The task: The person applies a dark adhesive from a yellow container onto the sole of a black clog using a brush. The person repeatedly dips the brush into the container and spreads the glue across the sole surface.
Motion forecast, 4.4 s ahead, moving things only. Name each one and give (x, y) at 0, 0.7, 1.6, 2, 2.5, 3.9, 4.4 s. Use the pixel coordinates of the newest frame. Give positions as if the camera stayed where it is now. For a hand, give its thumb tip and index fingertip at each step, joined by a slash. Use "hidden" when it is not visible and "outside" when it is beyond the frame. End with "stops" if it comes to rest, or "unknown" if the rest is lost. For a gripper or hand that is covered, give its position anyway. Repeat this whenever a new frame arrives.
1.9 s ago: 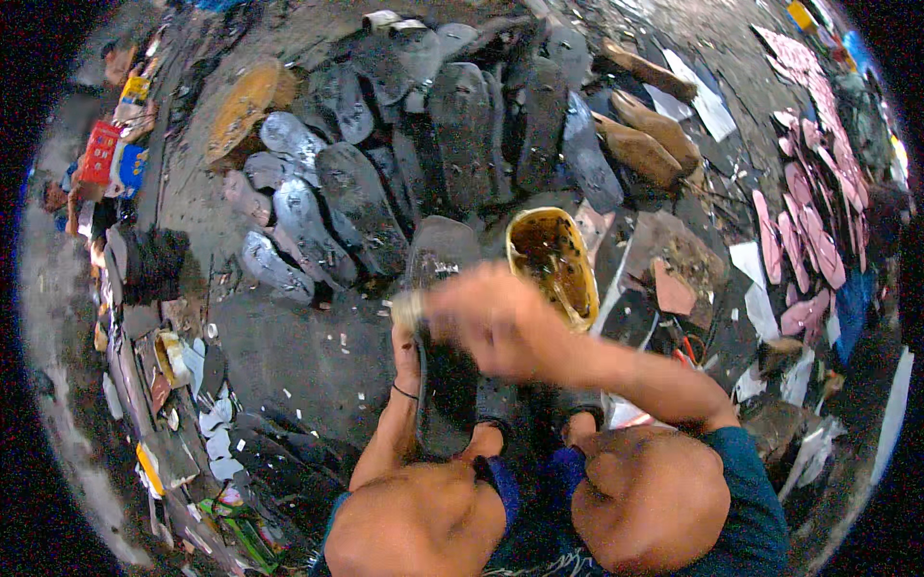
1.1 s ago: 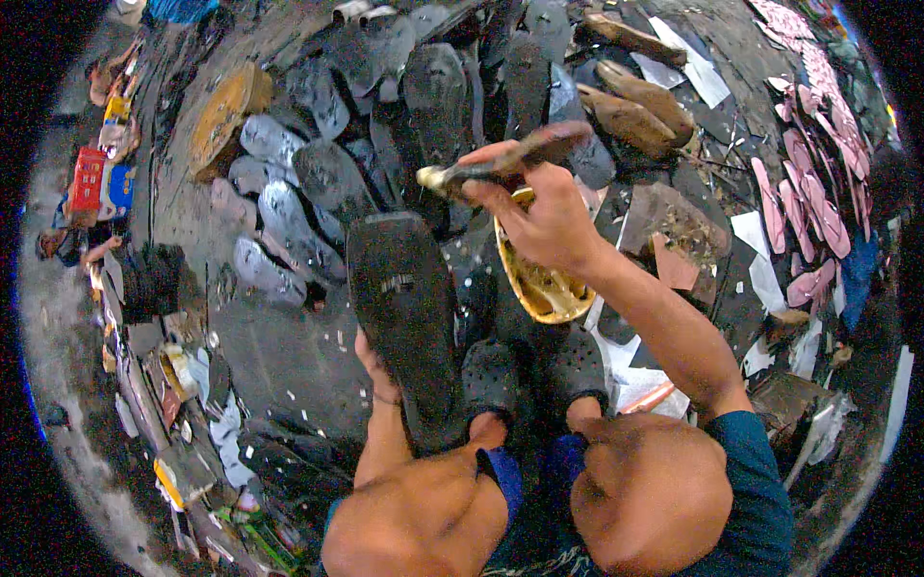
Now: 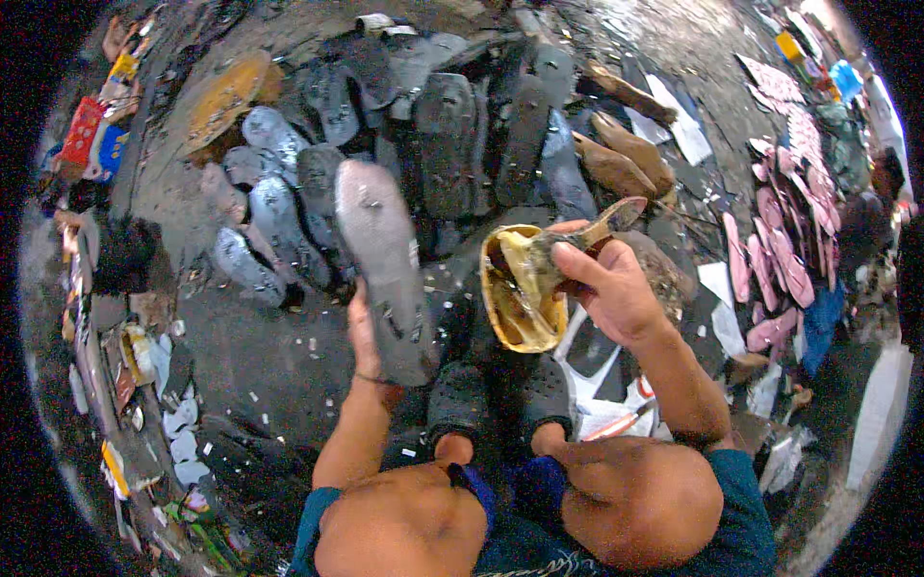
wooden-handled glue brush: (585, 235) (523, 264) (448, 465) (441, 340) (574, 315) (483, 203) (510, 174)
black sandal sole: (385, 270) (363, 242) (377, 259) (349, 263) (485, 120) (516, 123) (516, 123)
left hand: (362, 276)/(402, 266) (364, 284)/(392, 265) (360, 276)/(369, 256) (350, 290)/(368, 268) (459, 149)/(464, 143) (397, 299)/(429, 281) (391, 307)/(429, 285)
right hand: (552, 253)/(541, 235) (460, 294)/(461, 266) (443, 408)/(416, 384) (434, 343)/(420, 323) (556, 327)/(555, 313) (474, 251)/(466, 234) (485, 202)/(489, 190)

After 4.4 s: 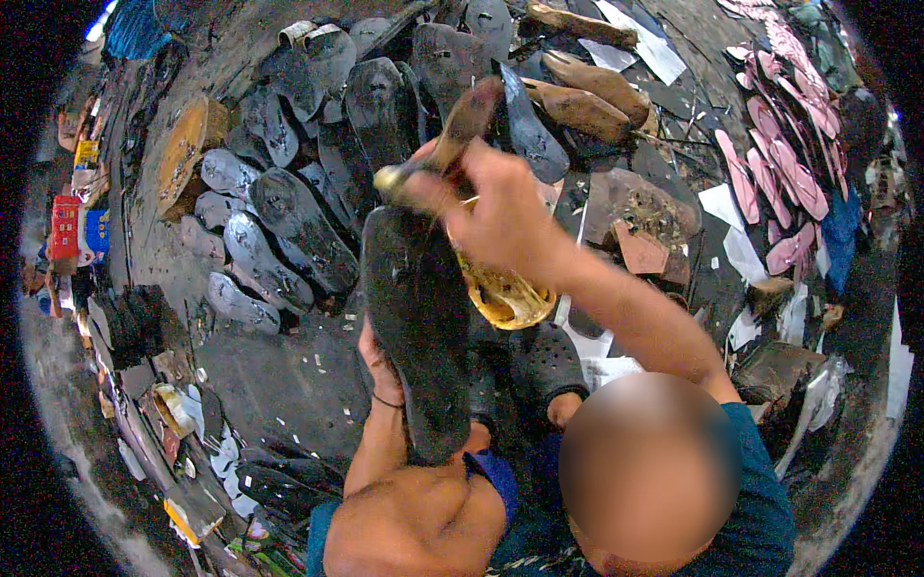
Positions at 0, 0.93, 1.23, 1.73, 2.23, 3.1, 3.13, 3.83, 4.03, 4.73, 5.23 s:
wooden-handled glue brush: (440, 147) (520, 224) (579, 278) (382, 235) (436, 453) (426, 442) (429, 458) (497, 318) (557, 274) (595, 259) (615, 250)
black sandal sole: (417, 329) (337, 352) (360, 327) (382, 272) (349, 247) (362, 271) (366, 268) (243, 160) (238, 150) stops
black sandal sole: hidden hidden hidden hidden hidden hidden hidden hidden hidden (284, 495) (321, 440)
left hand: (366, 310)/(405, 277) (407, 336)/(388, 316) (393, 308)/(389, 298) (345, 295)/(376, 274) (334, 280)/(360, 263) (344, 300)/(379, 281) (350, 303)/(384, 283) (232, 203)/(245, 174) (243, 236)/(254, 222) (337, 404)/(311, 399) (331, 453)/(329, 443)
right hand: (419, 186)/(424, 171) (499, 250)/(514, 240) (546, 309)/(550, 285) (379, 305)/(357, 278) (432, 407)/(380, 395) (436, 423)/(394, 422) (428, 409)/(384, 407) (468, 344)/(466, 326) (537, 296)/(537, 281) (609, 230)/(595, 225) (619, 260)/(612, 247)

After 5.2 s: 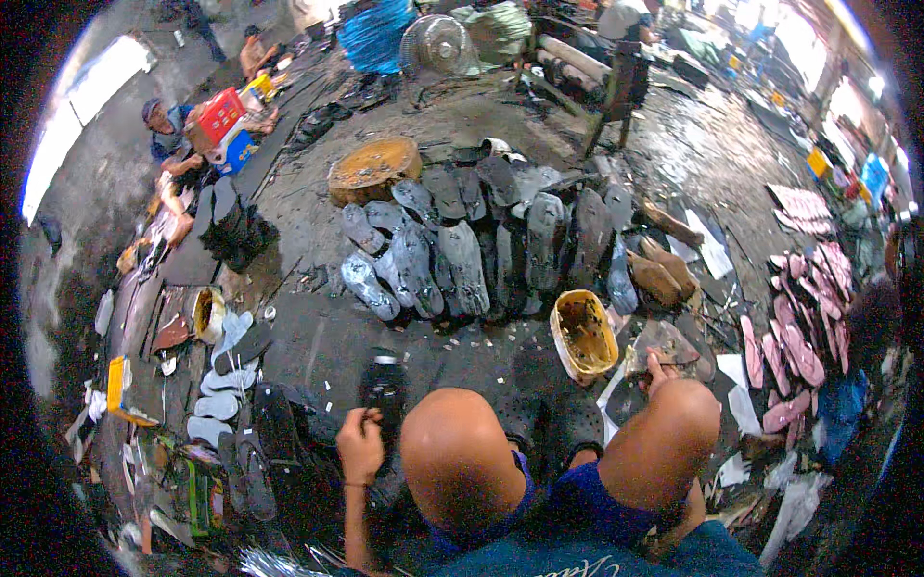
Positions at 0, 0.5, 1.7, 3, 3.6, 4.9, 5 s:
wooden-handled glue brush: (648, 369) (599, 324) (564, 259) (586, 319) (612, 324) (517, 366) (523, 359)
black sandal sole: (381, 404) (443, 409) (507, 333) (443, 366) (461, 358) (501, 261) (505, 268)
left hand: (370, 425)/(373, 417) (458, 452)/(447, 443) (483, 319)/(509, 315) (412, 361)/(419, 358) (435, 374)/(436, 367) (452, 288)/(475, 280) (463, 296)/(481, 290)
right hand: (649, 373)/(646, 370) (589, 332)/(601, 331) (556, 278)/(556, 268) (581, 327)/(586, 319) (602, 339)/(602, 332) (520, 360)/(510, 338) (515, 355)/(502, 329)

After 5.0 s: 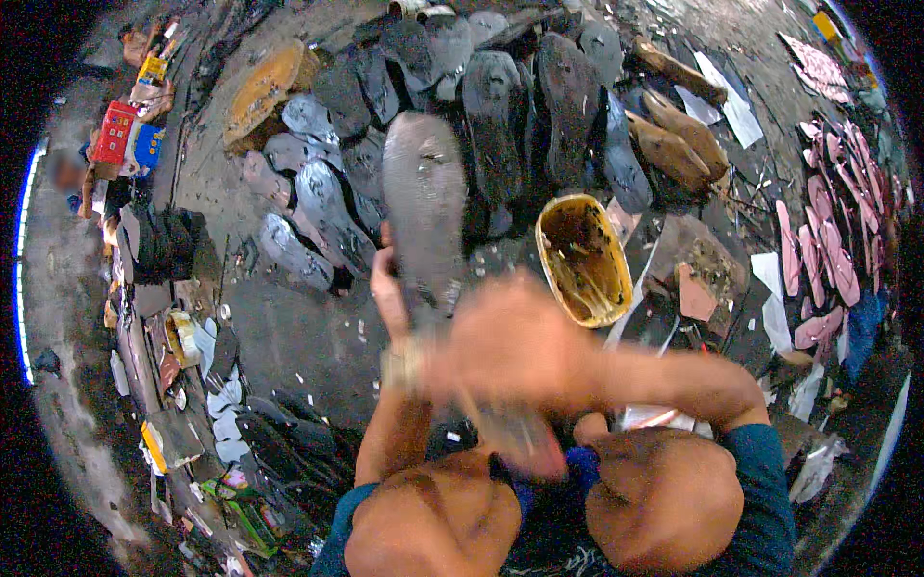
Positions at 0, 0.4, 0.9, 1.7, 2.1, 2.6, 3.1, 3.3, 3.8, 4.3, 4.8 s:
wooden-handled glue brush: (476, 404) (463, 293) (502, 429) (476, 395) (587, 301) (616, 270) (624, 251) (633, 240) (608, 218) (564, 183) (522, 226)
black sandal sole: (426, 224) (484, 242) (439, 234) (385, 245) (415, 372) (290, 237) (294, 228) stops
black sandal sole: hidden hidden hidden hidden (284, 452) (284, 452) (283, 444) (289, 421) (503, 327) (467, 311) (452, 315)
left hand: (396, 247)/(420, 229) (416, 247)/(449, 226) (400, 235)/(441, 222) (361, 264)/(386, 243) (408, 389)/(406, 378) (297, 274)/(309, 259) (302, 453)/(284, 458) (303, 437)/(298, 437) (495, 357)/(475, 323) (420, 249)/(458, 228) (396, 267)/(439, 247)
right hand: (468, 386)/(431, 367) (481, 345)/(435, 318) (487, 402)/(443, 387) (486, 397)/(457, 373) (564, 322)/(566, 306) (587, 293)/(588, 278) (599, 273)/(604, 261) (613, 248)/(609, 241) (622, 301)/(642, 287) (536, 212)/(531, 186) (493, 273)/(484, 247)

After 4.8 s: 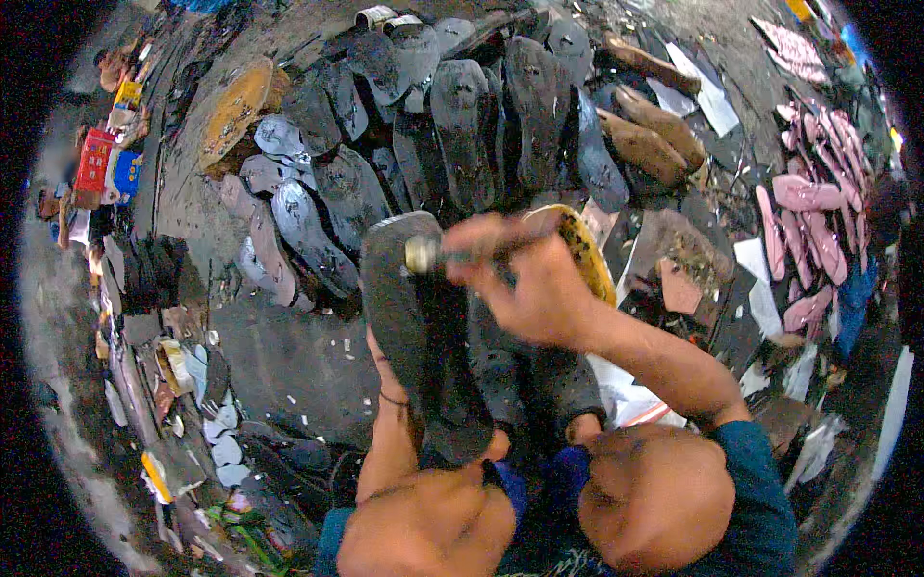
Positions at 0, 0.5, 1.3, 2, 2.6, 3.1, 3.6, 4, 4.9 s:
wooden-handled glue brush: (479, 245) (489, 175) (616, 343) (472, 330) (477, 462) (496, 170) (555, 320) (579, 304) (588, 251)
black sandal sole: (424, 335) (411, 347) (404, 359) (361, 272) (416, 257) (399, 276) (403, 371) (311, 238) (311, 238)
left hand: (362, 294)/(403, 269) (359, 310)/(396, 282) (381, 372)/(405, 356) (348, 296)/(377, 273) (391, 292)/(419, 268) (376, 292)/(406, 268) (399, 406)/(398, 392) (317, 342)/(307, 325) (407, 326)/(392, 309)
right hand: (455, 296)/(442, 271) (455, 229)/(452, 207) (614, 362)/(620, 347) (460, 374)/(428, 355) (461, 411)/(416, 400) (461, 228)/(451, 218) (522, 348)/(524, 336) (551, 326)/(552, 313) (570, 275)/(579, 265)

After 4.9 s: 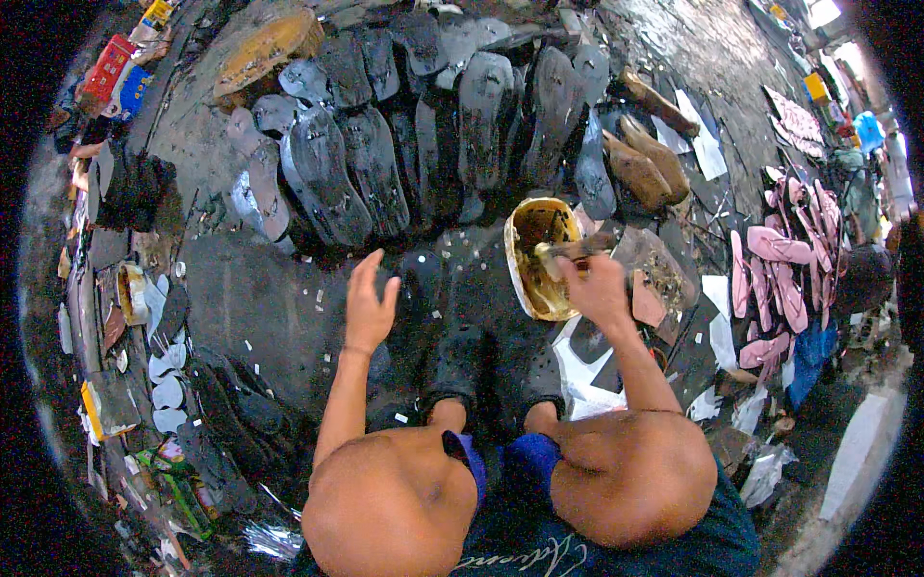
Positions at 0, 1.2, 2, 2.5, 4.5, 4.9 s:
wooden-handled glue brush: (577, 248) (534, 157) (471, 322) (583, 246) (527, 130) (557, 291)
black sandal sole: hidden (415, 287) (363, 259) (364, 323) (414, 235) (401, 133)
left hand: (393, 283)/(381, 264) (388, 255)/(426, 238) (342, 259)/(372, 241) (357, 323)/(377, 316) (378, 259)/(414, 243) (361, 144)/(387, 136)
right hand: (558, 266)/(567, 260) (506, 185)/(506, 173) (455, 332)/(448, 313) (569, 270)/(581, 260) (493, 166)/(490, 151) (508, 312)/(509, 293)

